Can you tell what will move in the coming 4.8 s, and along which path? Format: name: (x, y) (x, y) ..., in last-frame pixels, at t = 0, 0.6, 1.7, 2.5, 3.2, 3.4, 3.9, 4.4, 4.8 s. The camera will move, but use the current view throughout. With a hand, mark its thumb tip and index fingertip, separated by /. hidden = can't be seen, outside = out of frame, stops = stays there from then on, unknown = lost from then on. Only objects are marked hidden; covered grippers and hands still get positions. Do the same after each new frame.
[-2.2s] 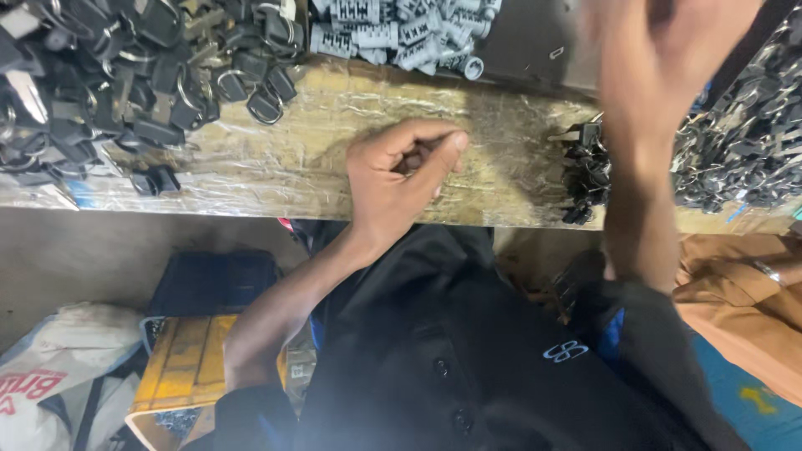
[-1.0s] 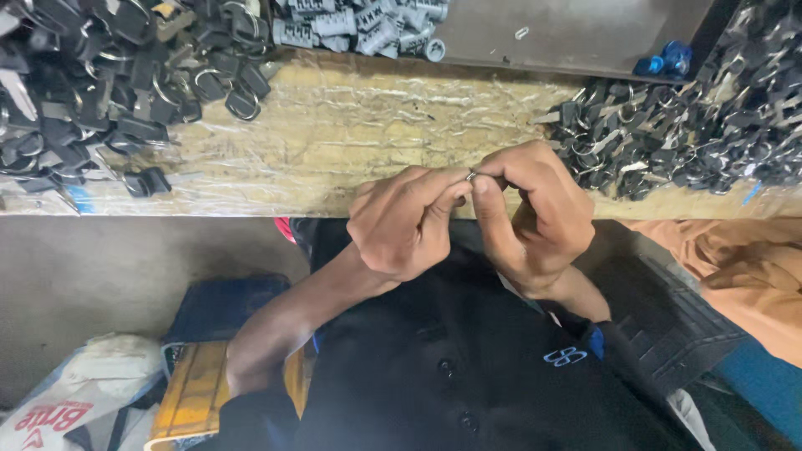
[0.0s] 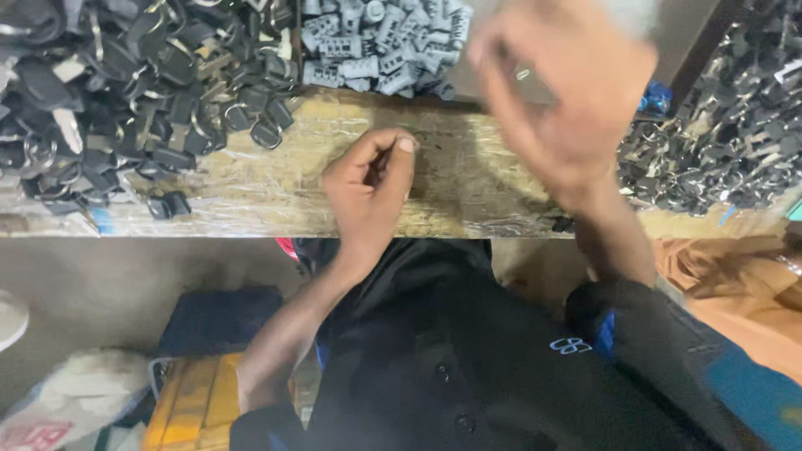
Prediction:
grey lock cylinder: hidden hidden hidden (548, 69) (500, 222) (490, 227) (474, 217) (459, 217) (409, 152)
small metal lock shutter: hidden (476, 215) (452, 210) (430, 179) (481, 231) (477, 225) hidden hidden hidden
left hand: (411, 145)/(416, 146) (462, 210)/(469, 203) (445, 207)/(447, 196) (423, 177)/(425, 184) (472, 220)/(485, 229) (469, 219)/(478, 227) (459, 213)/(446, 216) (462, 219)/(455, 210) (409, 154)/(404, 149)
right hand: (500, 52)/(506, 43) (481, 215)/(492, 219) (470, 213)/(464, 206) (546, 88)/(541, 53) (500, 228)/(516, 206) (480, 231)/(492, 208) (465, 218)/(482, 202) (452, 253)/(474, 227) (642, 117)/(650, 108)

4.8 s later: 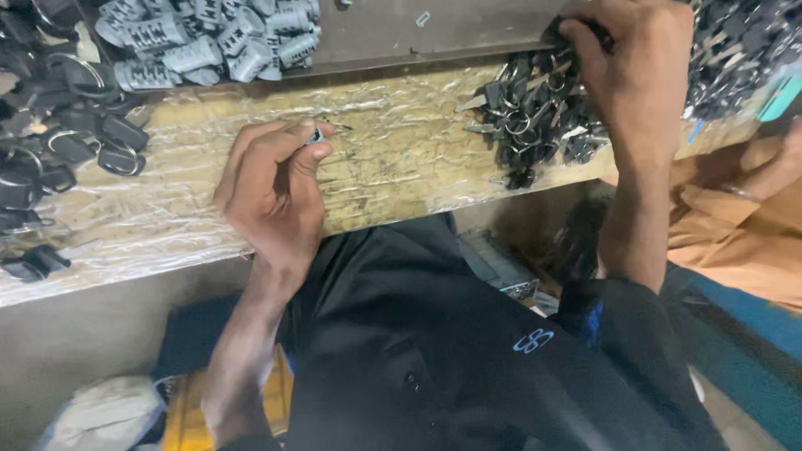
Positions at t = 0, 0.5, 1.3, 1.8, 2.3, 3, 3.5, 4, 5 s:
grey lock cylinder: (316, 135) (312, 128) (305, 118) (403, 173) (426, 232) (388, 202) (378, 207) (368, 213) hidden
pair of black-headed keys on a ring: hidden hidden hidden hidden hidden hidden (472, 173) (410, 205) (410, 133)
blue lock cap: hidden hidden hidden (522, 64) (431, 221) (391, 198) (368, 180) (374, 207) hidden
left hand: (317, 137)/(306, 133) (321, 132)/(306, 124) (311, 116)/(301, 110) (399, 169)/(393, 165) (419, 228)/(409, 225) (387, 195)/(386, 182) (363, 185)/(376, 172) (377, 204)/(374, 186) (387, 138)/(392, 130)
right hand: (580, 36)/(588, 23) outside outside (526, 81)/(520, 66) (428, 225)/(435, 213) (445, 168)/(462, 131) (488, 163)/(479, 151) (405, 198)/(425, 189) (515, 10)/(526, 19)

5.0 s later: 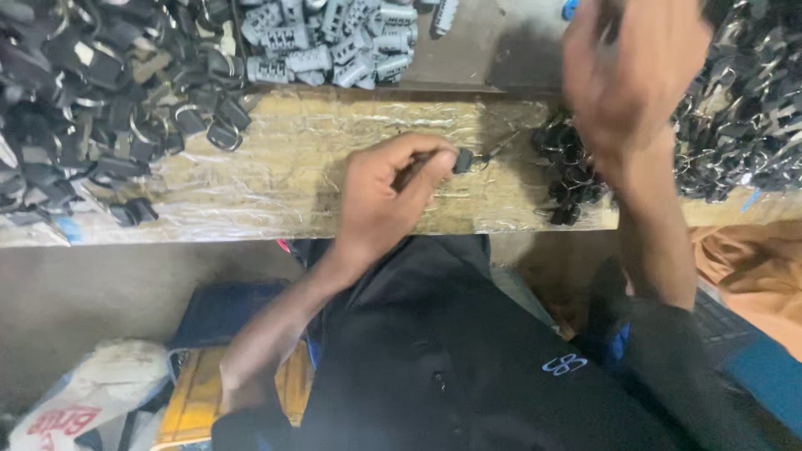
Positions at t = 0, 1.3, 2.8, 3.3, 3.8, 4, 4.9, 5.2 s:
small metal lock shutter: hidden hidden hidden hidden hidden (418, 171) (417, 189) (405, 173)
left hand: (448, 159)/(453, 153) (409, 139)/(415, 143) (404, 128)/(402, 123) (398, 118)/(396, 117) (384, 125)/(395, 125) (402, 165)/(415, 161) (413, 194)/(420, 188) (400, 168)/(407, 167)

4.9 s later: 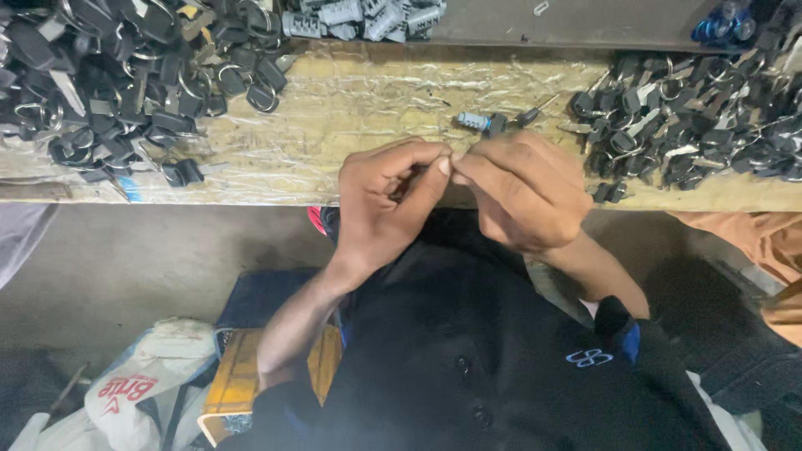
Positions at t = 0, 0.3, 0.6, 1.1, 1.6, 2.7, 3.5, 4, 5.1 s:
grey lock cylinder: (471, 121) (471, 121) (471, 121) (471, 121) (471, 121) (471, 121) (471, 121) (471, 121) (548, 137)
grey lock cylinder: outside outside outside (494, 169) (494, 172) (437, 118) (501, 186) (477, 223) (459, 182)
pair of black-headed keys on a ring: (511, 121) (511, 121) (511, 121) (511, 121) (511, 121) (511, 121) (511, 121) (511, 121) (541, 174)
blue lock cap: (486, 124) (486, 124) (486, 124) (486, 124) (486, 124) (486, 124) (486, 124) (486, 124) (550, 150)
blue lock cap: outside outside outside outside outside outside (510, 179) (487, 208) (466, 180)
small metal lock shutter: (450, 159) (437, 143) (426, 128) (479, 161) hidden hidden hidden hidden hidden
left hand: (445, 166)/(453, 160) (433, 140)/(441, 140) (418, 128)/(431, 131) (465, 162)/(472, 179) (475, 166)/(474, 177) (435, 116)/(434, 110) (501, 189)/(495, 182) (479, 214)/(477, 190) (464, 191)/(464, 176)
right hand: (459, 162)/(465, 154) outside outside (496, 180)/(509, 153) (483, 177)/(508, 154) (630, 13)/outside (518, 184)/(520, 179) (479, 240)/(495, 201) (527, 180)/(576, 165)

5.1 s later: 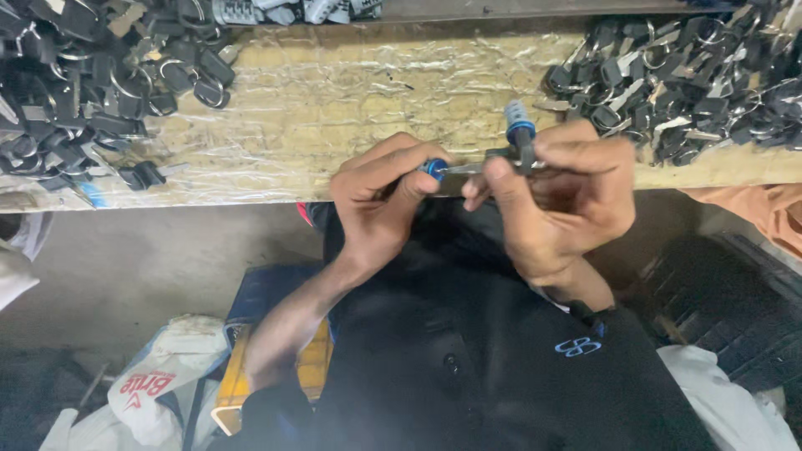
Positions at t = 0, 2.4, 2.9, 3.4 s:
left hand: (438, 179)/(438, 163) (425, 128)/(425, 131) (443, 125)/(444, 128) (428, 109)/(428, 114)

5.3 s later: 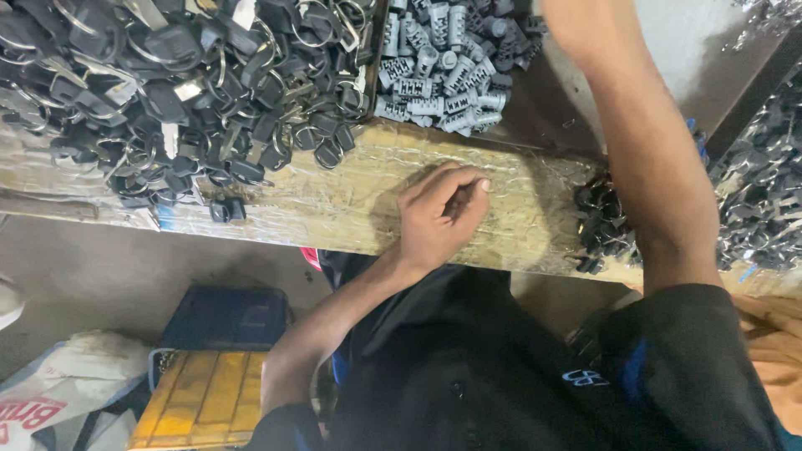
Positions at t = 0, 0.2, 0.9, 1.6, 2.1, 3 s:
grey lock cylinder: hidden hidden hidden hidden (605, 109) (519, 253)
small metal lock shutter: hidden hidden (493, 222) (476, 214) (472, 195) hidden
left hand: (483, 183)/(480, 177) (466, 177)/(470, 180) (478, 221)/(489, 213) (464, 207)/(470, 206) (466, 195)/(474, 200) (509, 252)/(507, 258)

